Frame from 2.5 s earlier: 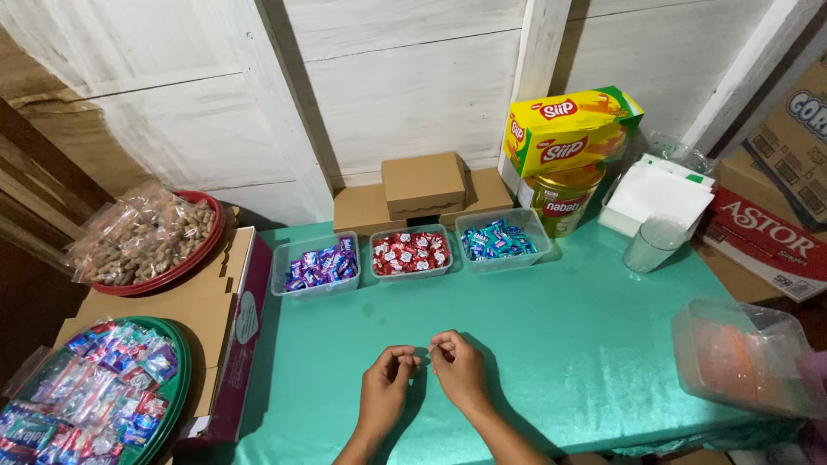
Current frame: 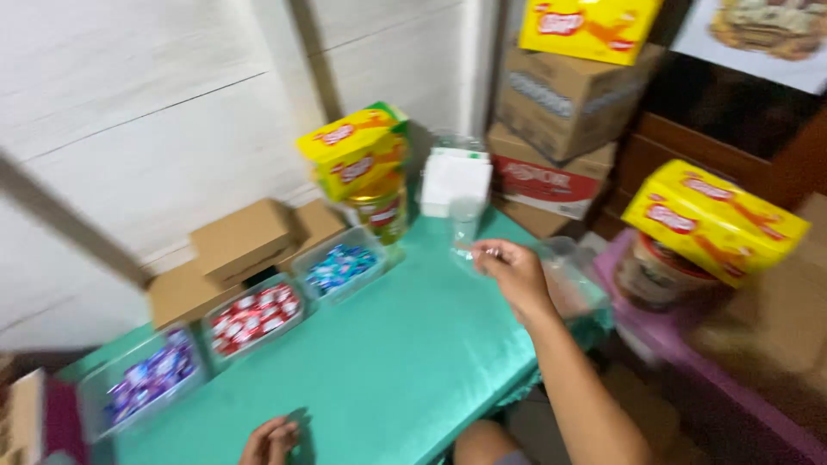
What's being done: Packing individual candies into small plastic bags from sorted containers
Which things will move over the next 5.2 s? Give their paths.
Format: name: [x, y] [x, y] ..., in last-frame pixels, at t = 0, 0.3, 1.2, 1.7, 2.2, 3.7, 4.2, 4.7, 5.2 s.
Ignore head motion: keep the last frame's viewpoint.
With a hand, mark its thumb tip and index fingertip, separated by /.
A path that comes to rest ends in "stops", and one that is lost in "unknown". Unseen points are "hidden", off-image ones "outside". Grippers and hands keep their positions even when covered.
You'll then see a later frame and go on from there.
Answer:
small clear plastic bag: [467, 256] [351, 341] [311, 429] [313, 424] [300, 420] [300, 427] [308, 432] [320, 417] [321, 433]
left hand: [278, 429]/[280, 418] [283, 428]/[289, 416] [277, 420]/[287, 416] [277, 422]/[285, 418] [269, 419]/[279, 412] [290, 422]/[286, 414] [289, 419]/[293, 416] [293, 428]/[302, 423] [299, 429]/[303, 423]
right hand: [480, 258]/[473, 249] [364, 334]/[358, 327] [311, 404]/[305, 397] [313, 397]/[307, 387] [311, 402]/[305, 384] [304, 406]/[300, 406] [306, 406]/[303, 406] [314, 389]/[310, 391] [308, 409]/[302, 406]

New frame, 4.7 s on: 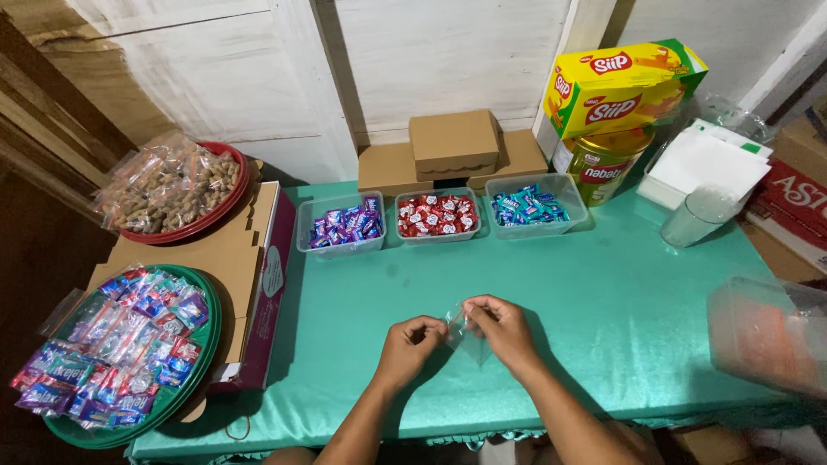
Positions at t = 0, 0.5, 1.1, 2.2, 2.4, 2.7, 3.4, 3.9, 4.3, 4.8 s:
small clear plastic bag: [465, 335] [462, 349] [455, 312] [436, 307] [432, 302] [432, 309] [441, 303] [441, 299] [446, 298] [450, 297]
left hand: [441, 332]/[448, 332] [445, 335]/[448, 332] [443, 332]/[443, 329] [434, 327]/[431, 326] [434, 329]/[429, 327] [438, 330]/[434, 336] [416, 309]/[420, 302] [406, 305]/[410, 311] [437, 322]/[413, 280] [418, 311]/[421, 304]
right hand: [469, 309]/[461, 309] [458, 323]/[451, 317] [447, 329]/[452, 325] [460, 325]/[457, 308] [464, 321]/[464, 315] [464, 325]/[447, 314] [461, 311]/[455, 311] [469, 305]/[460, 308] [469, 309]/[459, 309] [475, 303]/[469, 299]

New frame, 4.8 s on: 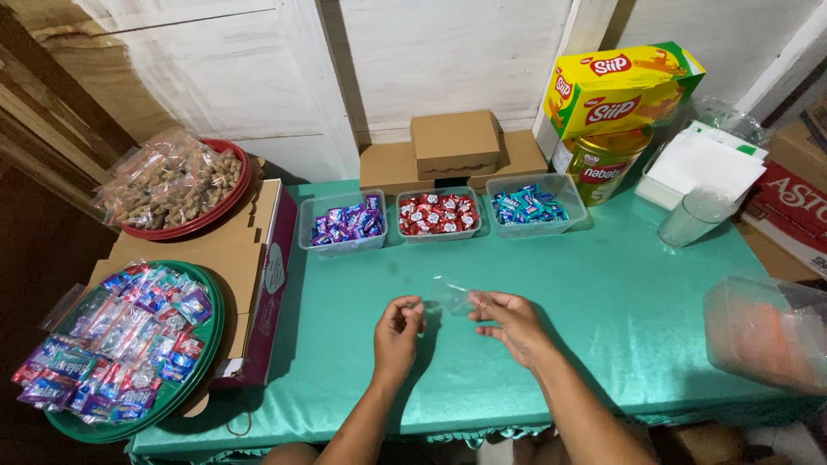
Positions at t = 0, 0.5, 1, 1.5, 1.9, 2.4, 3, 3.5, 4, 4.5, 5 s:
small clear plastic bag: [450, 296] [444, 304] [451, 299] [449, 333] [444, 329] [438, 326] [441, 325] [440, 324] [422, 326] [431, 324] [434, 323]
purple wrapped candy: hidden hidden hidden hidden hidden hidden hidden hidden hidden [351, 210] [430, 264]
left hand: [418, 310]/[420, 304] [423, 312]/[423, 332] [417, 310]/[413, 299] [459, 345]/[452, 309] [453, 337]/[446, 313] [448, 336]/[444, 310] [443, 331]/[440, 309] [444, 329]/[444, 310] [436, 332]/[428, 325] [445, 333]/[441, 312] [438, 337]/[432, 306]
right hand: [475, 301]/[469, 298] [471, 305]/[462, 301] [478, 309]/[471, 306] [453, 334]/[455, 334] [460, 324]/[457, 329] [461, 332]/[454, 319] [461, 320]/[456, 308] [376, 229]/[373, 215] [366, 220]/[362, 209] [352, 211]/[350, 209] [444, 260]/[440, 256]

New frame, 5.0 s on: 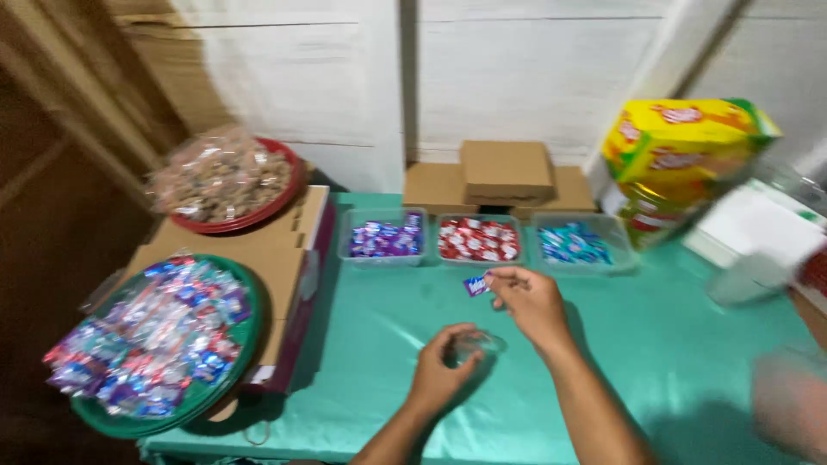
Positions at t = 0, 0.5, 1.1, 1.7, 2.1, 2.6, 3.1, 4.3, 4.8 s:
small clear plastic bag: [474, 346] [488, 351] [482, 351] [477, 363] [473, 361] [478, 353] [478, 350] [454, 345] [459, 342]
purple wrapped candy: [477, 285] [518, 322] [494, 337] [480, 362] [480, 363] [480, 364] [479, 361] hidden hidden
left hand: [477, 361]/[474, 328] [485, 366]/[478, 329] [487, 364]/[477, 324] [491, 371]/[491, 336] [487, 369]/[484, 333] [494, 370]/[477, 321] [490, 364]/[480, 324] [460, 357]/[455, 329] [466, 359]/[460, 328]
right hand: [493, 284]/[488, 278] [536, 324]/[527, 317] [507, 337]/[504, 330] [487, 358]/[487, 356] [485, 353]/[482, 352] [492, 350]/[484, 343] [493, 347]/[489, 341] [580, 228]/[580, 223] [593, 216]/[589, 218]

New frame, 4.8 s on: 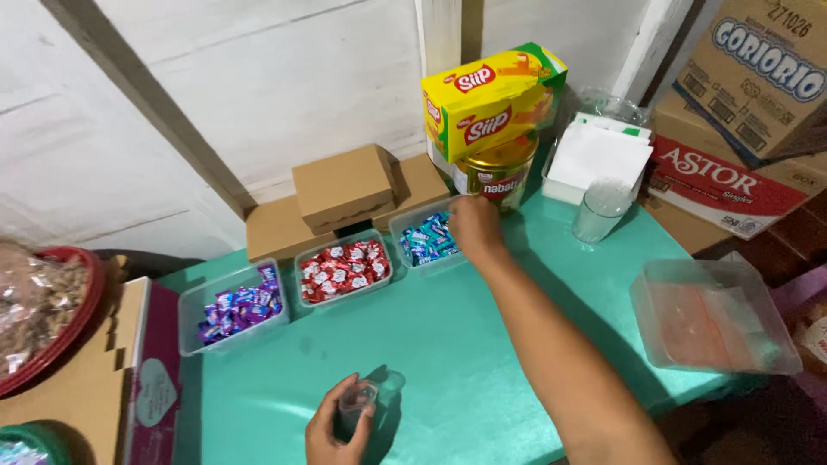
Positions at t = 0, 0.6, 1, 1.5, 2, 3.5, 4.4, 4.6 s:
small clear plastic bag: [358, 400] [377, 402] [374, 406] [376, 401] [371, 408] [369, 392] stops
teal wrapped candy: hidden [418, 341] [409, 357] [400, 364] hidden [362, 399] [357, 404] [358, 407]
right hand: [459, 218]/[457, 220] [430, 344]/[427, 334] [422, 359]/[419, 352] [415, 367]/[411, 360] [380, 402]/[381, 395] [364, 287]/[357, 263] [346, 261]/[347, 254] [348, 262]/[352, 253]

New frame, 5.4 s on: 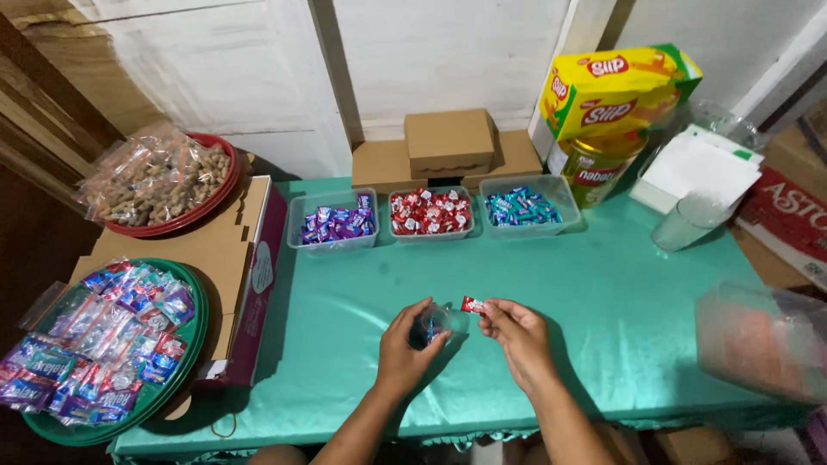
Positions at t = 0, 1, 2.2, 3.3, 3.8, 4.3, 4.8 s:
small clear plastic bag: [442, 324] [437, 328] [430, 322] [442, 311] [448, 311] [451, 306] [455, 305]
purple wrapped candy: [432, 335] [429, 335] hidden [446, 325] [449, 322] [455, 316] [458, 314]
red and white wrapped candy: [474, 306] [450, 312] [423, 328] [431, 317] [433, 315] stops
left hand: [447, 338]/[430, 300] [449, 340]/[430, 300] [443, 330]/[427, 301] [445, 330]/[412, 283] [440, 325]/[418, 289] [441, 326]/[429, 299] [440, 332]/[434, 304]
right hand: [491, 310]/[485, 305] [466, 317]/[466, 309] [457, 331]/[446, 308] [448, 322]/[447, 306] [455, 326]/[451, 303] stops

